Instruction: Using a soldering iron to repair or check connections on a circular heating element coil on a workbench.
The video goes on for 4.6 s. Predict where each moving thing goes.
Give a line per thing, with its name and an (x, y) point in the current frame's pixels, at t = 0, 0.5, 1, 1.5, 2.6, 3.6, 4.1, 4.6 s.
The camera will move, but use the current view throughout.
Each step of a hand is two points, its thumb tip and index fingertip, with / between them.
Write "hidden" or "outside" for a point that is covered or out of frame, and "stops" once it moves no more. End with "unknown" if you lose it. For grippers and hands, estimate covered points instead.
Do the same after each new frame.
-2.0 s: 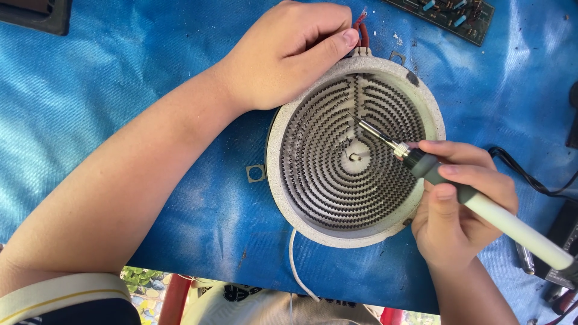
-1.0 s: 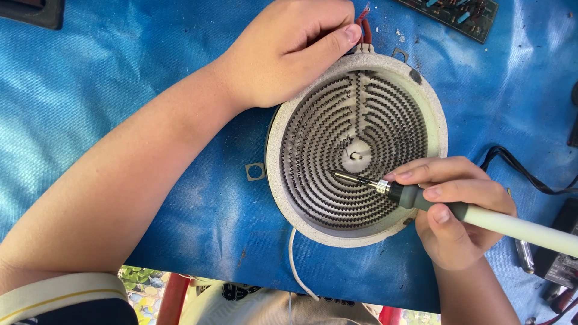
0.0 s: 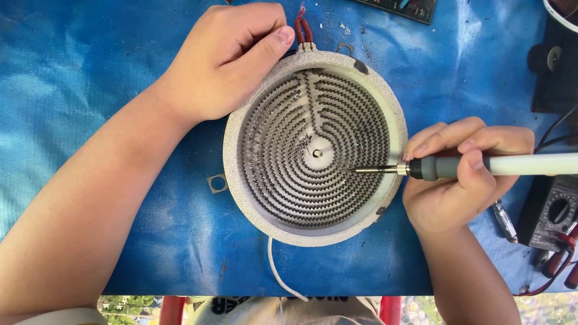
soldering iron with grey and white handle: (477, 166) (494, 151) (461, 145) (423, 147) (431, 152) (442, 142) (458, 139) (463, 141)
right hand: (474, 146)/(472, 144) (526, 152)/(502, 119) (437, 146)/(458, 121) (384, 146)/(413, 131) (404, 144)/(419, 133) (419, 130)/(436, 121) (440, 124)/(453, 120) (449, 127)/(461, 120)

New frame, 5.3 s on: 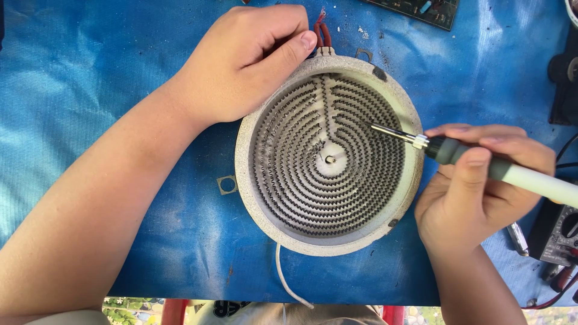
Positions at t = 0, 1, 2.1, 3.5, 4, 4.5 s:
soldering iron with grey and white handle: (493, 166) (490, 171) (488, 179) (493, 209) (498, 214) (480, 212)
left hand: (312, 34)/(277, 60) (312, 34)/(279, 61) (311, 34)/(279, 61) (311, 33)/(307, 63) (310, 33)/(300, 63) (309, 35)/(308, 61)
right hand: (479, 152)/(492, 146) (479, 158)/(488, 149) (473, 167)/(488, 159) (489, 199)/(490, 190) (499, 225)/(490, 192) (473, 226)/(471, 190)

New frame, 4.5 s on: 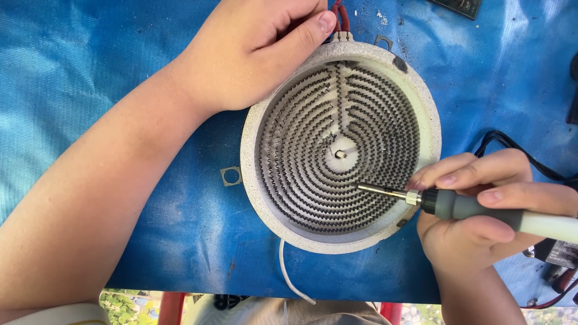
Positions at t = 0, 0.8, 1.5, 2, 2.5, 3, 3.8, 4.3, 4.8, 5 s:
soldering iron with grey and white handle: (506, 218) (478, 216) (459, 218) (451, 221) (448, 230) (470, 225) (515, 206) (535, 202) (491, 204) (493, 206)
left hand: (328, 18)/(324, 48) (328, 17)/(338, 42) (329, 18)/(342, 41) stops
right hand: (499, 233)/(494, 194) (458, 227)/(473, 193) (430, 218)/(444, 200) (420, 222)/(431, 202) (417, 232)/(425, 211) (454, 234)/(456, 203) (503, 203)/(505, 186) (527, 202)/(527, 179) (462, 203)/(483, 179) (464, 204)/(485, 180)

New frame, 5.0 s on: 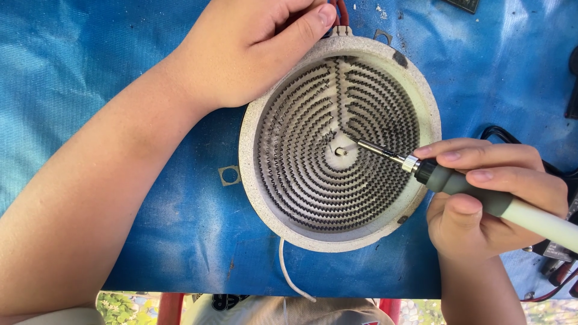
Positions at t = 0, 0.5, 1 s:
soldering iron with grey and white handle: (493, 202) (497, 208) (503, 224)
right hand: (464, 200)/(485, 175) (469, 203)/(488, 183) (476, 214)/(491, 198)

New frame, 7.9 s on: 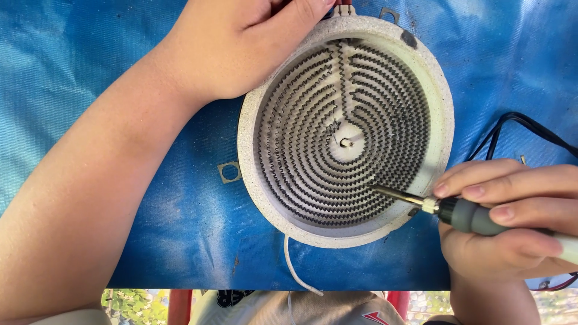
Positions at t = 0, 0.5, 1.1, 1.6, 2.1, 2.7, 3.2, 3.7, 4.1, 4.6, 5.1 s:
soldering iron with grey and white handle: (528, 235) (543, 216) (547, 210) (546, 223) (538, 213) (458, 192) (463, 198) (484, 188) (466, 187) (490, 188) (484, 187)
right hand: (548, 256)/(498, 202) (564, 233)/(528, 194) (559, 223)/(529, 187) (544, 242)/(524, 192) (514, 237)/(531, 181) (411, 190)/(431, 179) (435, 197)/(440, 179) (437, 179)/(470, 161) (428, 164)/(445, 162) (460, 163)/(471, 158) (456, 162)/(464, 157)

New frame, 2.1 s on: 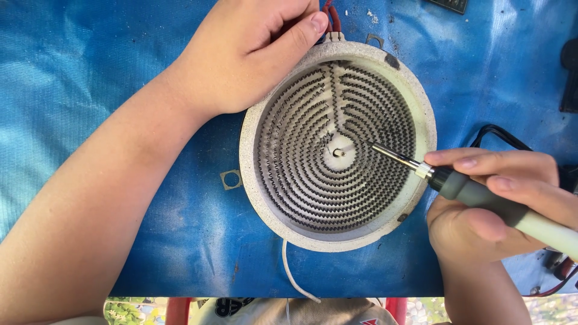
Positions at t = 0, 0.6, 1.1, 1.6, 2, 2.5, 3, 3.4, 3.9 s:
soldering iron with grey and white handle: (508, 210) (441, 194) (445, 199) (464, 191) (448, 190) (469, 190) (463, 189) (444, 185) (437, 185)
left hand: (321, 17)/(313, 50) (320, 16)/(284, 45) (320, 17)/(291, 47) (321, 17)/(286, 47) (320, 17)/(285, 45) (322, 16)/(285, 45) (321, 17)/(286, 44) (323, 30)/(290, 47) (320, 6)/(293, 46)
right hand: (488, 231)/(503, 183) (400, 194)/(416, 184) (420, 200)/(425, 183) (422, 184)/(451, 167) (413, 170)/(429, 168) (442, 168)/(451, 164) (437, 168)/(445, 163) (411, 166)/(424, 161) (404, 165)/(409, 164)

